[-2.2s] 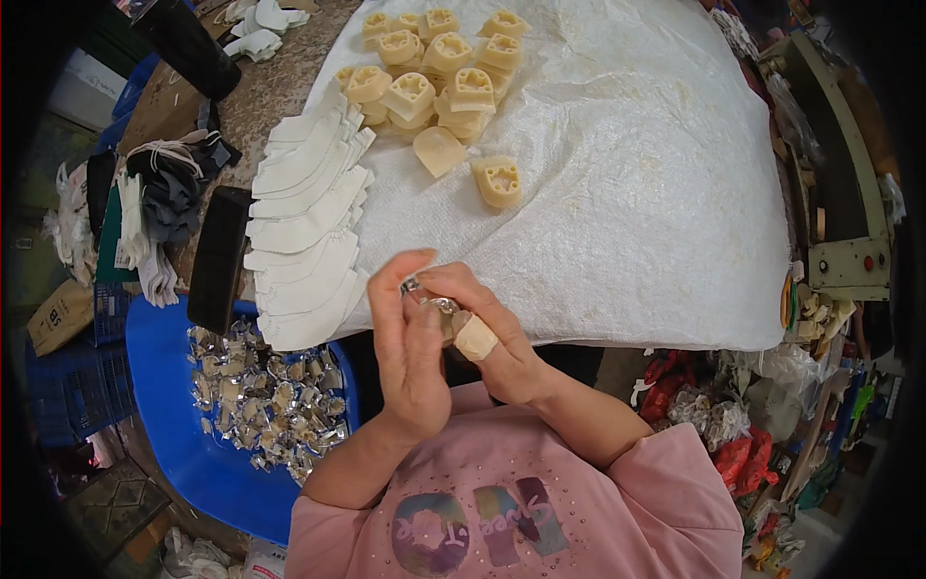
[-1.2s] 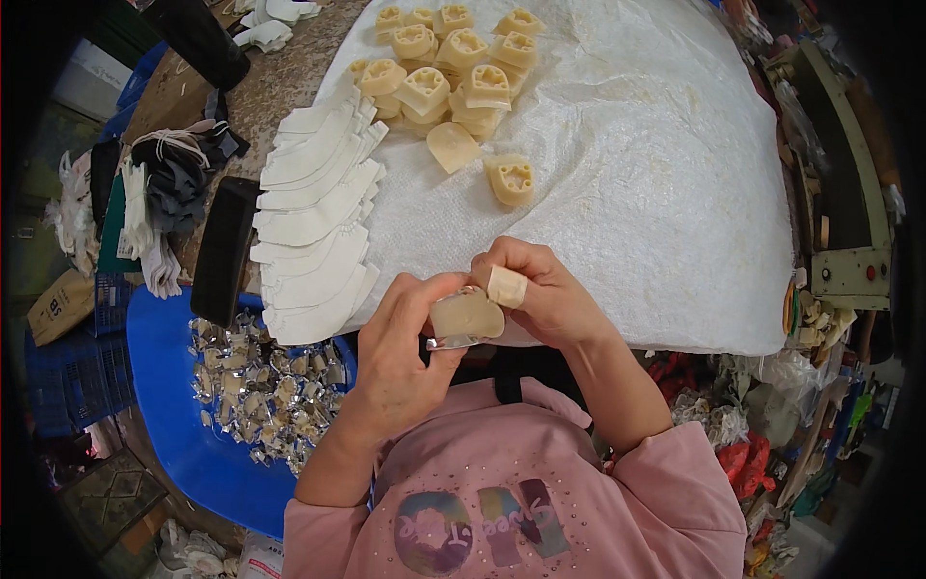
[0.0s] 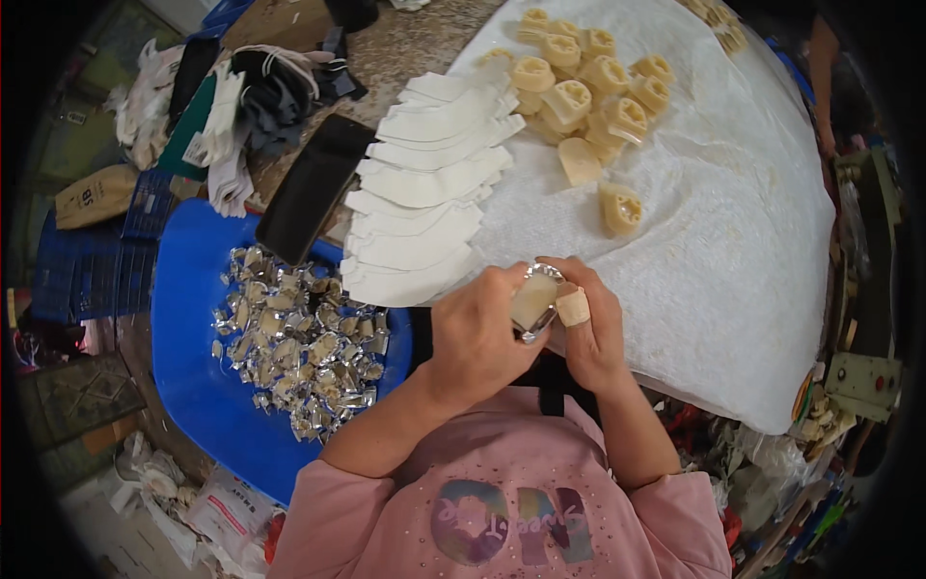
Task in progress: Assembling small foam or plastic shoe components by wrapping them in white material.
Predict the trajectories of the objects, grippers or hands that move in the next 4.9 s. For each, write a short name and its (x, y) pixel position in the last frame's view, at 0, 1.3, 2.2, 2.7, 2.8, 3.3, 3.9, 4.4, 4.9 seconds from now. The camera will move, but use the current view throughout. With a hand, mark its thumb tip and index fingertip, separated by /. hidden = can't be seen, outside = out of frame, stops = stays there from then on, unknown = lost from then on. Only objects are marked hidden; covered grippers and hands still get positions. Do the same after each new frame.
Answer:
curved white and silver strip: (405, 288) (388, 293) (390, 292) (362, 288) (361, 289) (422, 233) (514, 274) (539, 223) (584, 219)
left hand: (543, 312)/(523, 272) (380, 278)/(346, 226) (383, 279)/(350, 233) (384, 281)/(347, 230) (384, 281)/(342, 231) (378, 281)/(377, 240) (519, 284)/(523, 229) (518, 217)/(551, 206) (571, 222)/(583, 204)
right hand: (553, 291)/(540, 268) (378, 266)/(369, 257) (394, 258)/(389, 245) (373, 269)/(377, 256) (375, 274)/(375, 260) (449, 227)/(431, 209) (513, 327)/(520, 291) (609, 241)/(605, 222) (620, 255)/(631, 204)

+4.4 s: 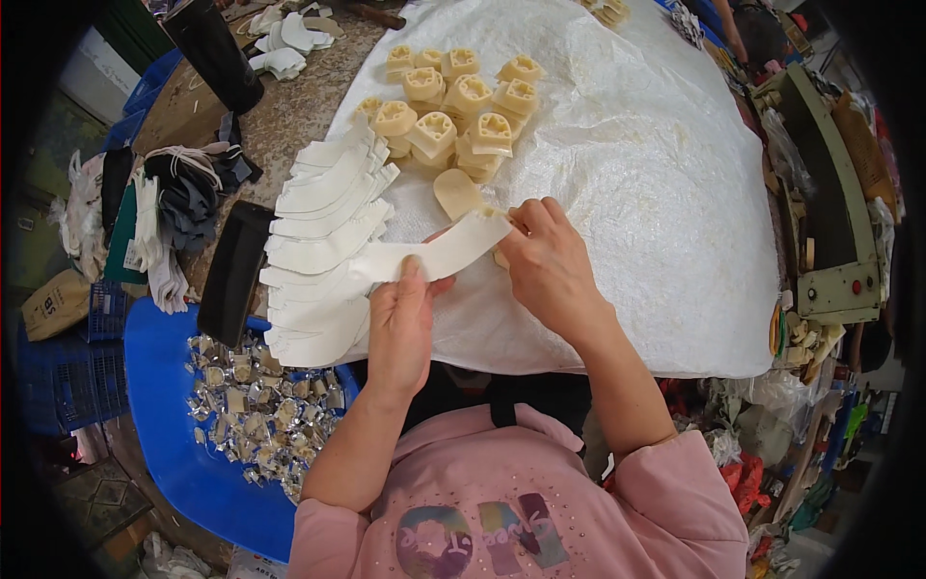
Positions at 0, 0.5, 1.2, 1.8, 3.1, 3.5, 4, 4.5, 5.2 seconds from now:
beige plastic heel block: (514, 223) (530, 225) (478, 338) (463, 350) (457, 331) (466, 352) (393, 316) (466, 356) (475, 372)
curved white and silver strip: (431, 258) (473, 242) (411, 312) (406, 334) (449, 342) (434, 316) (416, 284) (479, 334) (483, 381)
left hand: (410, 258)/(444, 237) (462, 249)/(476, 226) (395, 315)/(427, 294) (408, 342)/(448, 307) (431, 341)/(433, 319) (460, 340)/(449, 335) (386, 334)/(385, 329) (449, 367)/(451, 364) (459, 370)/(456, 381)
right hand: (514, 252)/(505, 235) (529, 262)/(527, 211) (473, 340)/(480, 306) (474, 340)/(472, 331) (485, 338)/(462, 321) (488, 358)/(469, 353) (463, 356)/(462, 326) (515, 340)/(485, 321) (489, 369)/(461, 317)

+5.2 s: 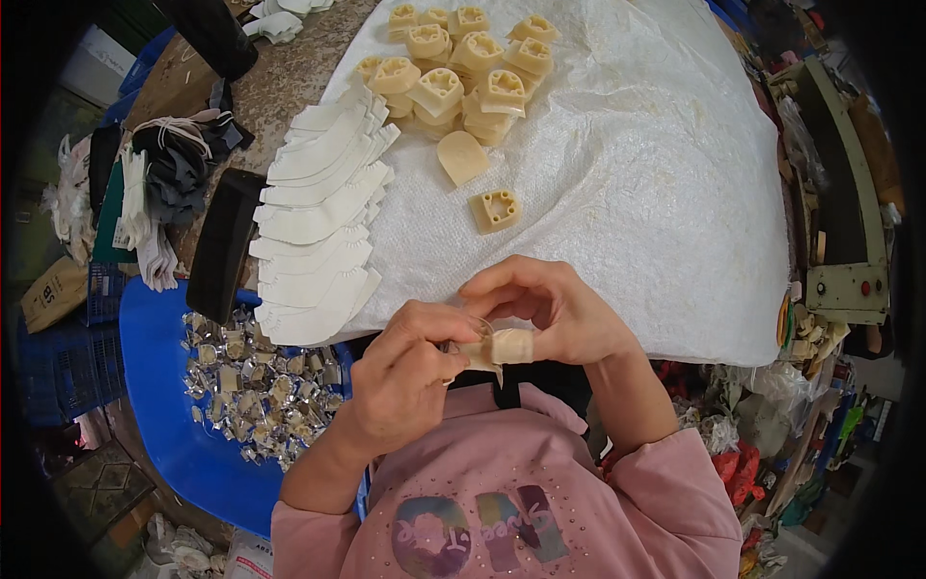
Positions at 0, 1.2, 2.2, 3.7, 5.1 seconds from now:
beige plastic heel block: (477, 352) (472, 315) (464, 345) (454, 323) (417, 316)
curved white and silver strip: (486, 362) (489, 335) (475, 364) (443, 343) (427, 340)
left hand: (459, 349)/(456, 362) (465, 319)/(456, 314) (427, 339)/(451, 254) (442, 343)/(442, 284) (436, 320)/(390, 305)
right hand: (493, 349)/(463, 291) (498, 339)/(489, 307) (457, 309)/(435, 302) (476, 278)/(464, 287) (432, 302)/(415, 274)

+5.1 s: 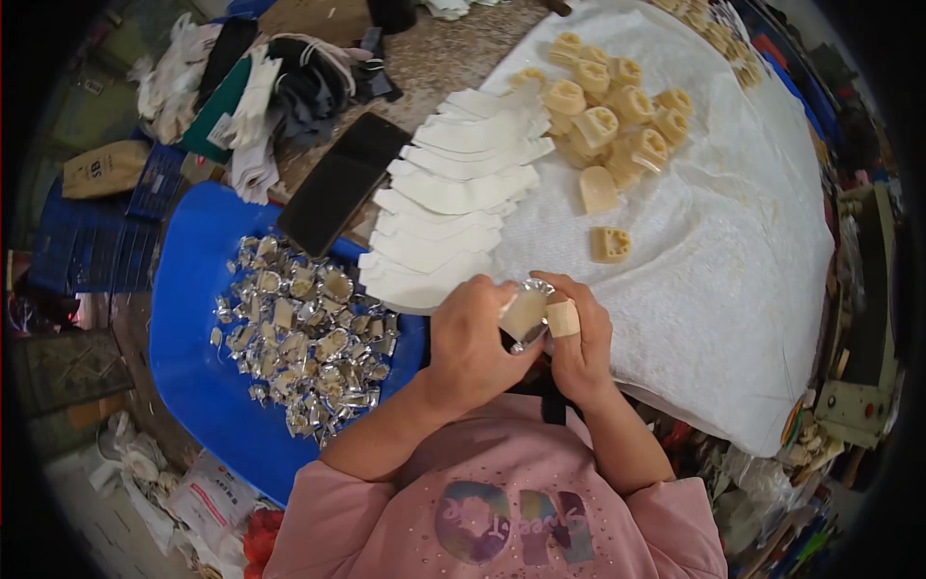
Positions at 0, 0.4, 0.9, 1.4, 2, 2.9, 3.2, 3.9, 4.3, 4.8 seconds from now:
beige plastic heel block: (525, 313) (267, 320) hidden hidden hidden hidden hidden hidden hidden hidden
beige plastic heel block: (611, 245) (611, 245) (611, 245) (611, 245) (611, 245) (620, 260) (636, 277) (590, 328) (585, 316) (573, 299)
curved white and silver strip: (527, 336) (271, 333) hidden hidden hidden hidden hidden hidden hidden hidden
curved white and silver strip: (412, 294) (412, 294) (413, 281) (455, 214) (496, 274) (526, 268) (534, 269) (534, 291) (535, 302) (548, 295)
left hand: (532, 322)/(510, 294) (287, 319)/(249, 303) (401, 298)/(415, 283) (387, 286)/(405, 278) (495, 312)/(518, 301) (495, 257)/(533, 252) (508, 260)/(540, 251) (536, 294)/(568, 279) (548, 307)/(572, 278) (539, 296)/(545, 286)
right hand: (545, 304)/(537, 275) (456, 327)/(444, 292) (449, 290)/(438, 275) (478, 245)/(476, 236) (527, 324)/(530, 297) (627, 285)/(624, 243) (637, 297)/(641, 264) (590, 325)/(615, 314) (591, 311)/(611, 297) (589, 331)/(589, 310)

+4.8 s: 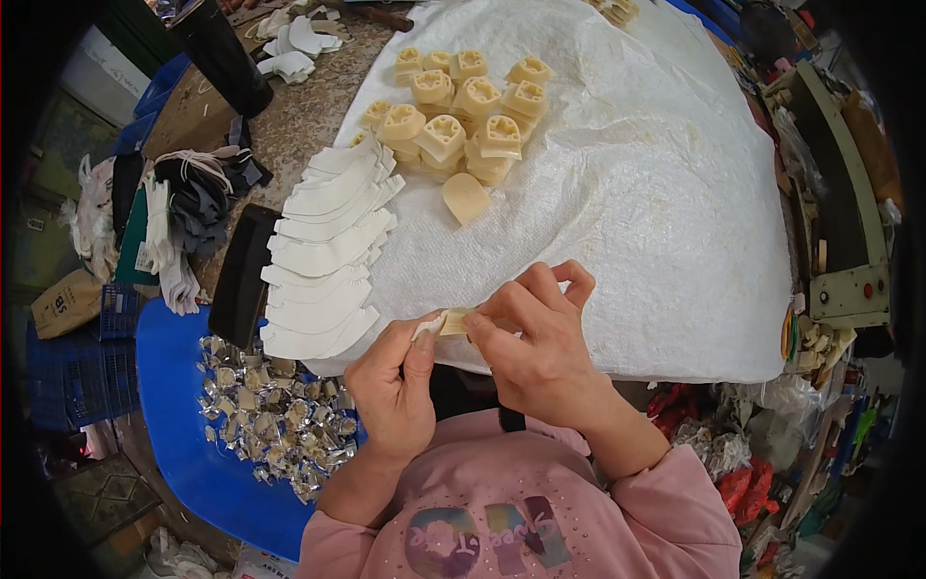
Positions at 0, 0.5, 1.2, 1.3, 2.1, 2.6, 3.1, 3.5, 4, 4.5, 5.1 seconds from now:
beige plastic heel block: (457, 323) (470, 317) (476, 349) (476, 345) (488, 347) (475, 334) (478, 350) (485, 339) (492, 359) (473, 340) (477, 366)
curved white and silver strip: (431, 327) hidden hidden hidden (500, 333) (496, 352) (492, 369) (470, 335) (474, 353) (452, 349) (470, 380)
left hand: (423, 331)/(434, 316) (451, 344)/(454, 308) (465, 343)/(457, 355) (466, 344)/(459, 355) (467, 360)/(472, 357) (461, 350)/(459, 350) (472, 365)/(466, 367) (477, 343)/(468, 329) (479, 351)/(470, 347) (444, 385)/(442, 298) (440, 359)/(434, 279)
right hand: (493, 345)/(478, 329) (503, 335)/(483, 324) (487, 363)/(477, 354) (490, 359)/(480, 348) (533, 343)/(509, 330) (508, 332)/(490, 322) (480, 344)/(470, 314) (491, 338)/(481, 322) (485, 351)/(488, 332) (480, 360)/(471, 301) (463, 333)/(440, 321)

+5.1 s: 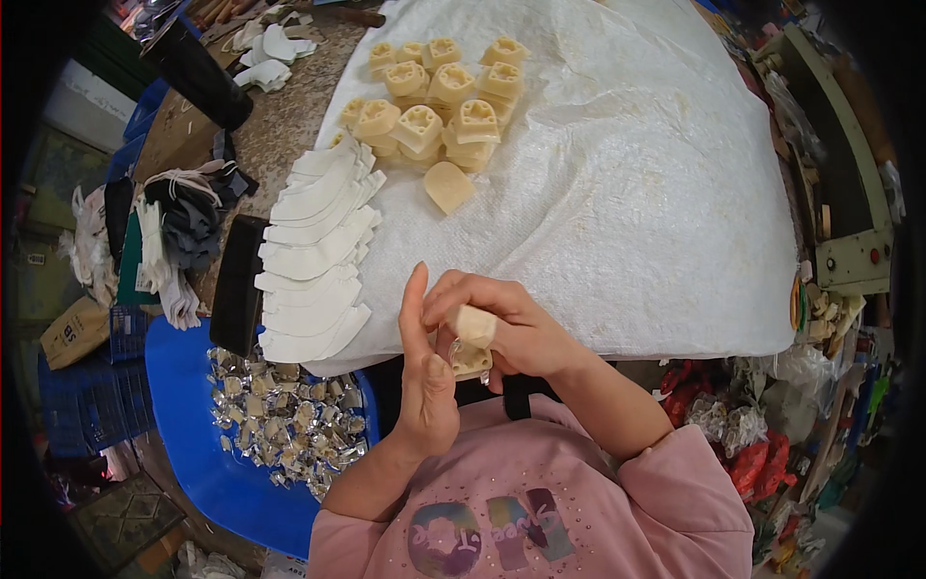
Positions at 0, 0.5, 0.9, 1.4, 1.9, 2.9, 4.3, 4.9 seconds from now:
beige plastic heel block: (467, 358) (447, 349) (444, 338) (444, 346) (445, 356) (456, 332) hidden hidden
curved white and silver strip: (463, 372) (434, 336) (429, 326) (459, 353) (443, 377) (457, 353) hidden hidden
left hand: (426, 353)/(421, 271) (425, 346)/(427, 291) (415, 358)/(407, 271) (483, 371)/(445, 304) (463, 363)/(444, 310) (472, 331)/(429, 312) (291, 333)/(261, 311) (303, 333)/(268, 305)
right hand: (453, 325)/(430, 314) (455, 362)/(422, 329) (456, 339)/(435, 297) (461, 349)/(456, 327) (449, 341)/(453, 323) (462, 311)/(444, 298) (311, 314)/(292, 309) (313, 299)/(294, 306)

